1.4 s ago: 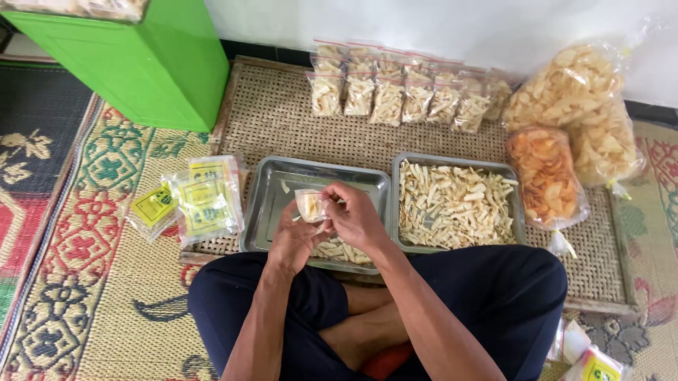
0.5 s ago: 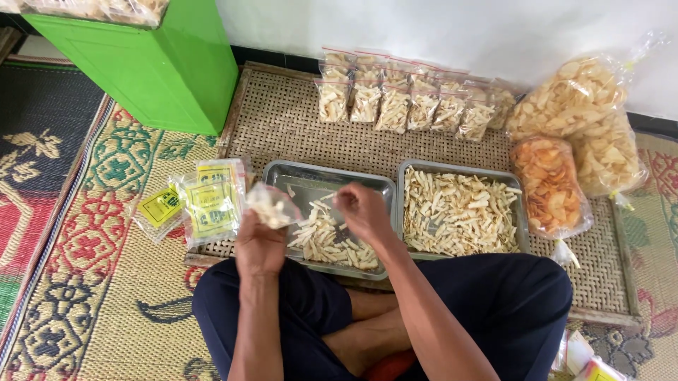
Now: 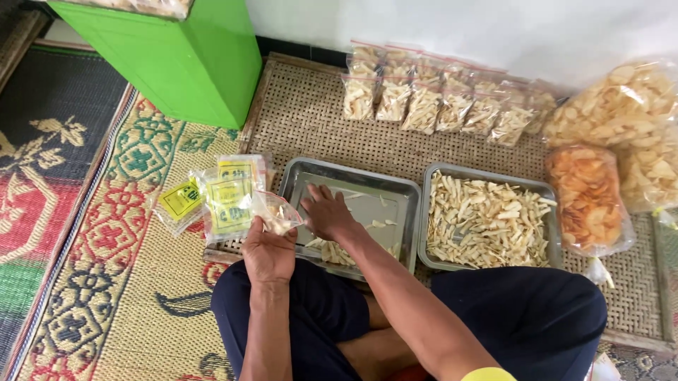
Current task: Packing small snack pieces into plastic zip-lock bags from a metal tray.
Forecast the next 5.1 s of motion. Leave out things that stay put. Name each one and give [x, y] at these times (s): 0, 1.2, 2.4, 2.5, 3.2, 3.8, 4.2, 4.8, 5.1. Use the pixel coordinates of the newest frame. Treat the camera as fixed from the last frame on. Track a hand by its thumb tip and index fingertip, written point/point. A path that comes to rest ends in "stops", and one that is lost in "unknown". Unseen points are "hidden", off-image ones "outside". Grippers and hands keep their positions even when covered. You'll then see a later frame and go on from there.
small clear zip-lock bag of snacks: [275, 214] [315, 222] [330, 227] [330, 227] [330, 223] [342, 217] [350, 220] [353, 227] [351, 219]
left hand: [257, 221]/[266, 215] [290, 210]/[305, 209] [314, 206]/[325, 213] [315, 206]/[324, 213] [310, 204]/[328, 211] [319, 206]/[326, 216] [387, 253]/[347, 197] [372, 243]/[346, 216] [365, 235]/[339, 208]
right hand: [305, 220]/[306, 205] [371, 244]/[368, 242] [348, 223]/[348, 219] [349, 225]/[347, 222] [353, 234]/[350, 228] [361, 223]/[361, 231] [356, 232]/[356, 237] [363, 220]/[358, 218] [367, 206]/[363, 205]

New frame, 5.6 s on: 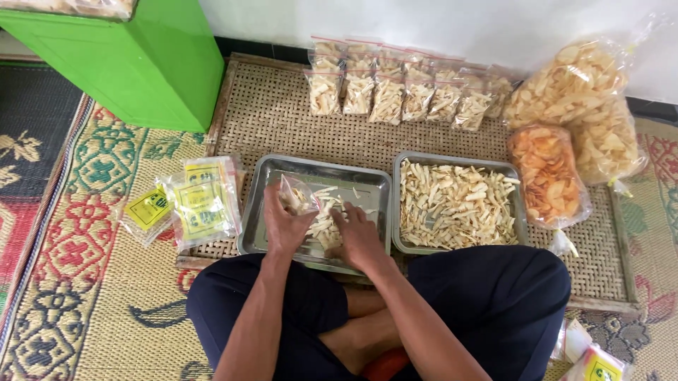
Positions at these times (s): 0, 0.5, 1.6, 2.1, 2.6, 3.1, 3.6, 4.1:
small clear zip-lock bag of snacks: [296, 198] [304, 208] [309, 213] stops
handful of pale snack sticks: hidden hidden [348, 207] [317, 201] [319, 206] [320, 213] hidden hidden
left hand: [316, 208]/[284, 183] [327, 211]/[300, 198] [328, 216]/[307, 204] [321, 222]/[307, 206] [321, 223]/[305, 205] [319, 228]/[309, 206] [322, 226]/[310, 205] [320, 221]/[304, 203]
right hand: [329, 256]/[332, 213] [342, 242]/[337, 234] [348, 211]/[350, 207] [310, 211]/[317, 202] [320, 217]/[322, 210] [326, 223]/[325, 215] [318, 224]/[310, 210] [321, 210]/[313, 203]

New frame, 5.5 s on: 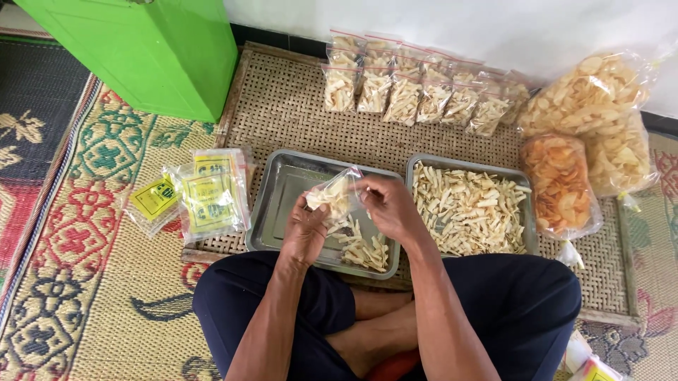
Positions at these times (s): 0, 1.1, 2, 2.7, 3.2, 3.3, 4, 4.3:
small clear zip-lock bag of snacks: [334, 196] [330, 203] [322, 202] [333, 211] [335, 204] [334, 201] [330, 208] [320, 205]
left hand: [325, 208]/[315, 190] [329, 209]/[329, 194] [329, 212]/[320, 188] [314, 200]/[324, 195] [310, 196]/[319, 190] [304, 195]/[314, 183] [354, 226]/[328, 197] [353, 224]/[323, 194]
right hand: [363, 198]/[351, 195] [357, 200]/[347, 186] [332, 216]/[331, 203] [336, 229]/[332, 207] [346, 207]/[345, 206] [346, 210]/[350, 207] [332, 224]/[331, 220] [366, 234]/[369, 225]

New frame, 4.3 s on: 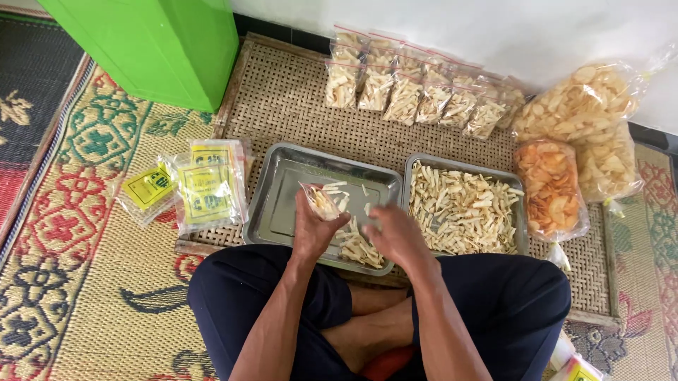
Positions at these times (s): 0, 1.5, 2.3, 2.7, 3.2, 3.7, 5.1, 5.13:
small clear zip-lock bag of snacks: [320, 201] [329, 206] [330, 207] [331, 209] [332, 208] [331, 207] [334, 194] [335, 193]
handful of pale snack sticks: [366, 250] [372, 237] [336, 195] [336, 203] hidden hidden hidden hidden
left hand: [353, 221]/[323, 190] [358, 217]/[324, 192] [346, 224]/[328, 198] [346, 220]/[329, 198] [346, 221]/[329, 197] [345, 222]/[328, 197] [331, 207]/[323, 186] [331, 207]/[322, 186]
right hand: [365, 232]/[368, 223] [369, 232]/[371, 225] [337, 206]/[332, 192] [341, 216]/[338, 205] [340, 218]/[329, 196] [343, 216]/[328, 199] [350, 199]/[350, 186] [350, 199]/[349, 188]

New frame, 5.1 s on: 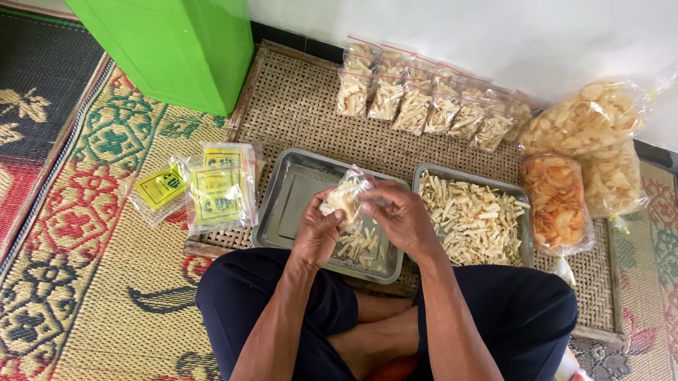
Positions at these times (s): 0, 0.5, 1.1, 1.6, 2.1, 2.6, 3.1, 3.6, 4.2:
small clear zip-lock bag of snacks: [346, 198] [347, 200] [349, 203] [359, 207] [362, 217] [367, 223] [374, 231] stops
left hand: [342, 211]/[333, 191] [344, 214]/[330, 189] [353, 220]/[337, 194] [365, 232]/[354, 207] [374, 240]/[365, 217] [376, 243]/[375, 222] [381, 250]/[382, 223] [385, 256]/[385, 219] [381, 249]/[380, 224]
right hand: [362, 204]/[361, 193] [375, 200]/[368, 201] [372, 204]/[370, 205] [378, 211]/[377, 206] [382, 227]/[381, 221] [388, 230]/[388, 230] [390, 238]/[378, 219] [390, 240]/[392, 232] [381, 236]/[378, 228]

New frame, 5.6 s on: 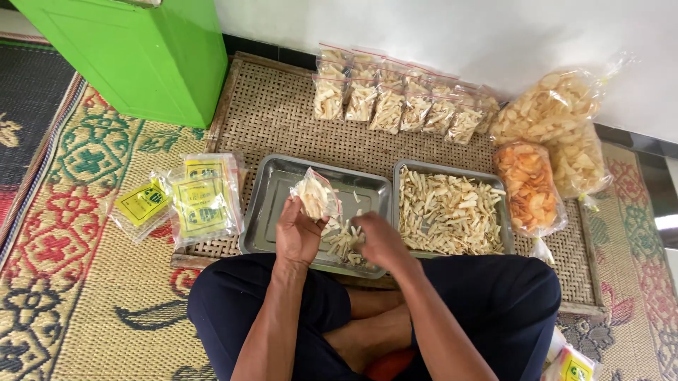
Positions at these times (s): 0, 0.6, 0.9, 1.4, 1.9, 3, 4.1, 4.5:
handful of pale snack sticks: hidden hidden [368, 238] [362, 197] [351, 184] hidden hidden hidden
left hand: [296, 198]/[301, 196] [301, 198]/[302, 198] [303, 198]/[304, 198] [310, 199]/[309, 195] stops
right hand: [354, 250]/[351, 225] [349, 248]/[350, 245] [354, 245]/[358, 240] [366, 185]/[376, 181] [355, 182]/[359, 180] [347, 192]/[346, 189] [341, 193]/[336, 188] [341, 197]/[339, 192]

